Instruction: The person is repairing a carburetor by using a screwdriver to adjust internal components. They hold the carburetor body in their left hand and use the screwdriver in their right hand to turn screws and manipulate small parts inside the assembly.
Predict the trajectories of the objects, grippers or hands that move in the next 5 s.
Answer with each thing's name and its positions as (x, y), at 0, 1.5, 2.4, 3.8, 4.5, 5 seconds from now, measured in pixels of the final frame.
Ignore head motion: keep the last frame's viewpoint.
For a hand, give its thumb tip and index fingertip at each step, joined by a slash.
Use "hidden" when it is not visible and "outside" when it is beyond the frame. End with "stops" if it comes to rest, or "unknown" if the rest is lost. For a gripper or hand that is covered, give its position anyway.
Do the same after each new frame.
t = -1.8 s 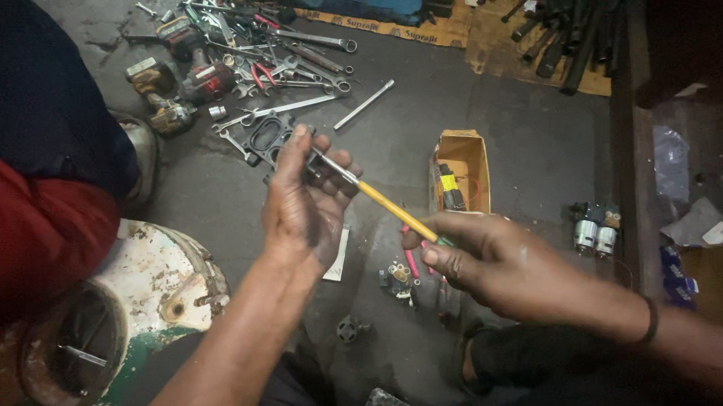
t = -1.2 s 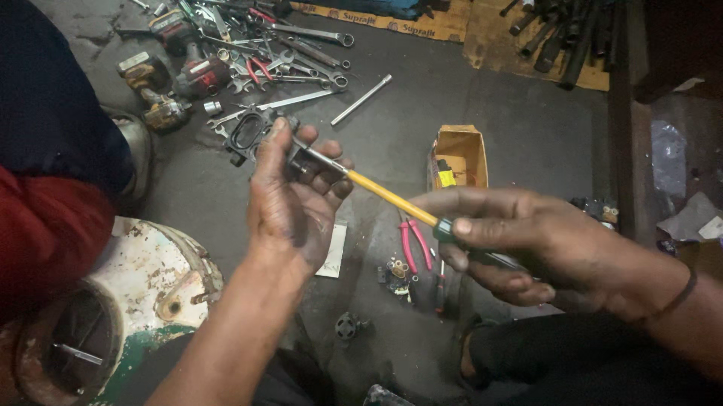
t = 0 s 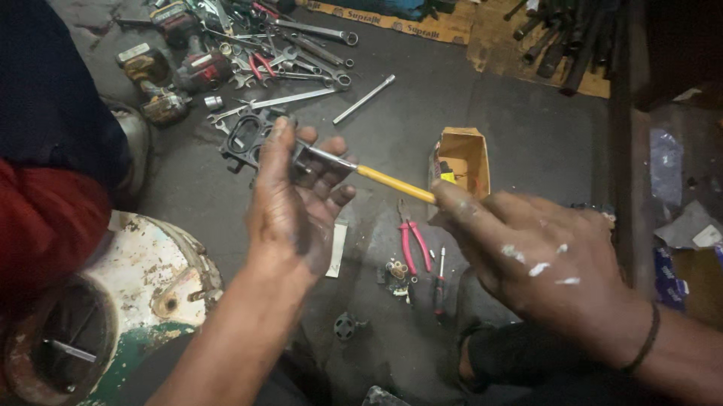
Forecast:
dark grey metal carburetor body: (264, 144) (258, 141) (251, 142) (252, 141) (252, 142) (247, 145)
green-handled screwdriver with yellow shaft: (427, 196) (423, 191) (422, 196) (431, 190) (438, 181) (423, 197)
left hand: (280, 124)/(308, 137) (258, 118)/(300, 128) (247, 124)/(298, 134) stops
right hand: (438, 241)/(428, 196) (460, 232)/(436, 194) (484, 243)/(452, 191) (510, 222)/(474, 182) (541, 208)/(490, 182) (481, 257)/(458, 195)

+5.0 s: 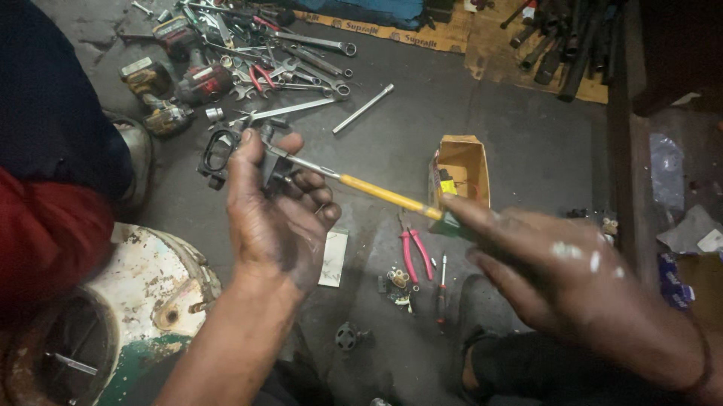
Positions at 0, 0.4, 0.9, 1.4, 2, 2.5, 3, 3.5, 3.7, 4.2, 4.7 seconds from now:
green-handled screwdriver with yellow shaft: (420, 208) (438, 190) (428, 203) (418, 210) (428, 196) (431, 187) (431, 193) (427, 199) (431, 186) (430, 193) (420, 206)
right hand: (479, 267)/(454, 206) (544, 194)/(474, 198) (505, 252)/(486, 192) (490, 256)/(462, 204) (514, 219)/(469, 214) (542, 193)/(474, 192) (520, 237)/(500, 180) (504, 250)/(476, 204) (529, 197)/(475, 196) (513, 243)/(496, 181) (502, 260)/(475, 222)

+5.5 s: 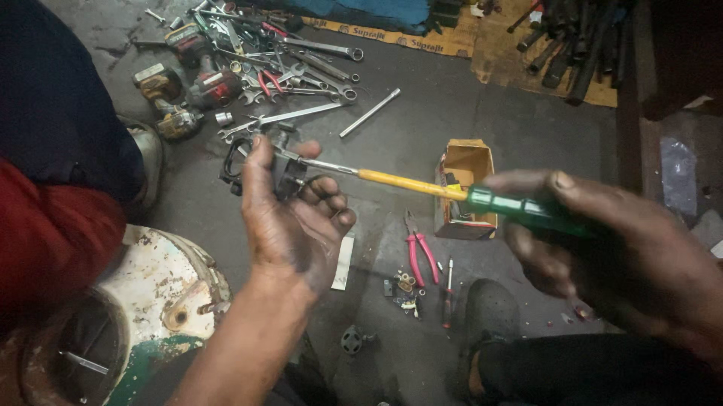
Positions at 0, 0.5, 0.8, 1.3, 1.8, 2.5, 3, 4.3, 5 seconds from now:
right hand: (552, 191)/(488, 197) (538, 201)/(492, 179) (522, 248)/(512, 198) (541, 243)/(530, 199) (515, 247)/(502, 204) (530, 233)/(520, 192) (513, 243)/(506, 186) (523, 244)/(514, 186) (531, 228)/(519, 198)

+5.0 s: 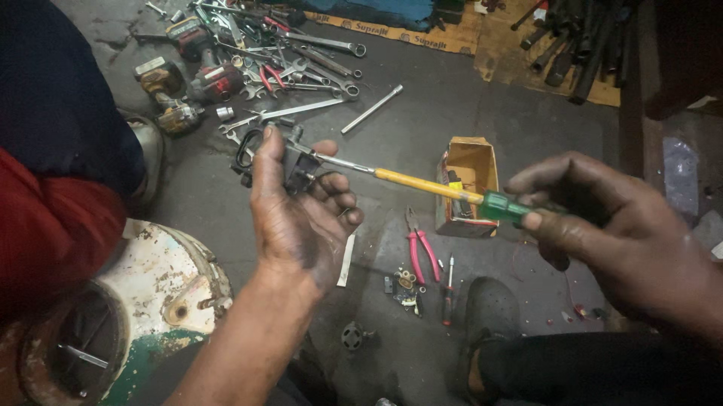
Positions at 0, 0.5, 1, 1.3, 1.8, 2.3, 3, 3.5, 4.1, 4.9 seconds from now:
dark grey metal carburetor body: (276, 159) (284, 160) (367, 204) (374, 212) (385, 212) (341, 178) (330, 146) (314, 133) (308, 135) (284, 157)
green-handled screwdriver with yellow shaft: (459, 194) (483, 139) (476, 207) (459, 214) (457, 194) (461, 201) (446, 221) hidden hidden (471, 182)
small metal screw: (302, 149) (310, 153) (401, 215) (409, 224) (420, 227) (431, 225) hidden hidden hidden hidden
left hand: (262, 138)/(331, 151) (273, 143)/(337, 159) (375, 194)/(417, 205) (387, 197)/(426, 211) (400, 202)/(427, 214) (341, 155)/(391, 169) (321, 123)/(394, 136) (296, 116)/(379, 116) (290, 116)/(377, 116) (250, 140)/(322, 180)
right hand: (534, 226)/(522, 196) (548, 200)/(517, 182) (452, 234)/(439, 240) (429, 238)/(420, 240) (432, 241)/(431, 243) (435, 234)/(437, 233) (433, 249)/(436, 247) (376, 257)/(374, 249) (389, 254)/(378, 246) (493, 233)/(478, 177)

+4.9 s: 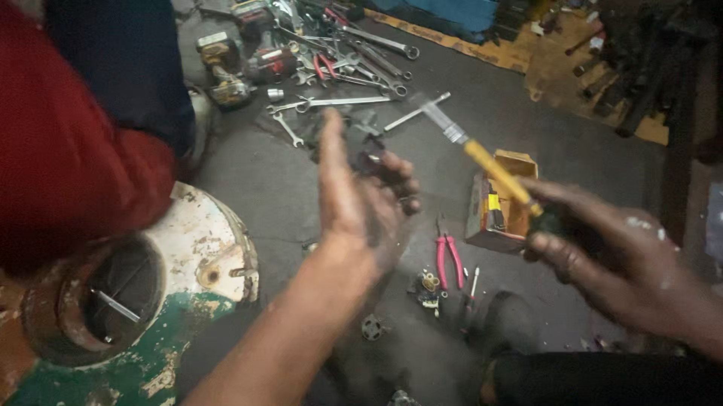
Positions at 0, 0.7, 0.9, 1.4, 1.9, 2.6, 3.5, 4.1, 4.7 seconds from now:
dark grey metal carburetor body: (348, 140) (362, 126) (359, 125) (361, 121) (360, 123) (359, 122) (358, 125) (351, 133) (347, 134)
green-handled screwdriver with yellow shaft: (520, 193) (494, 238) (491, 245) (496, 257) (487, 257) (497, 245) (498, 240) (491, 228) (486, 246)
left hand: (319, 118)/(379, 168) (330, 100)/(389, 130) (338, 105)/(372, 112) (348, 110)/(385, 123) (357, 106)/(382, 117) (353, 111)/(379, 122) (352, 107)/(404, 130) (347, 109)/(389, 127) (349, 119)/(378, 132)
right hand: (537, 246)/(527, 190) (509, 284)/(479, 221) (519, 286)/(492, 241) (549, 261)/(484, 252) (521, 281)/(482, 254) (530, 287)/(495, 232) (541, 261)/(503, 225) (520, 284)/(497, 233) (506, 270)/(478, 241)

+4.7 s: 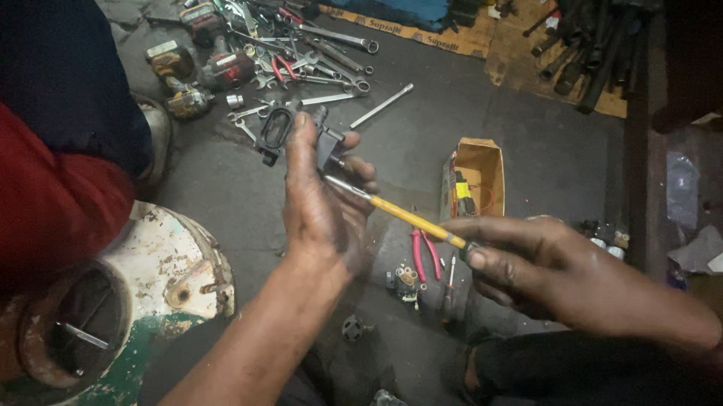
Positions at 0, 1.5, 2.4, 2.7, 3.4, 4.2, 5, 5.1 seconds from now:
dark grey metal carburetor body: (299, 139) (302, 138) (291, 139) (297, 145) (283, 139) (279, 141) (275, 136) (280, 141)
green-handled screwdriver with yellow shaft: (451, 238) (446, 244) (433, 231) (436, 230) (425, 237) (428, 221) (424, 226) (427, 235)
left hand: (297, 124)/(332, 134) (291, 120)/(351, 137) (282, 121)/(334, 140) (283, 126)/(322, 139) (267, 117)/(330, 135) (265, 115)/(316, 134) (260, 114)/(320, 135) (266, 120)/(328, 140)
right hand: (470, 260)/(444, 233) (488, 239)/(430, 263) (469, 261)/(445, 231) (470, 274)/(438, 221) (467, 245)/(425, 231) (485, 241)/(449, 217) (484, 265)/(435, 221) (489, 261)/(426, 232)

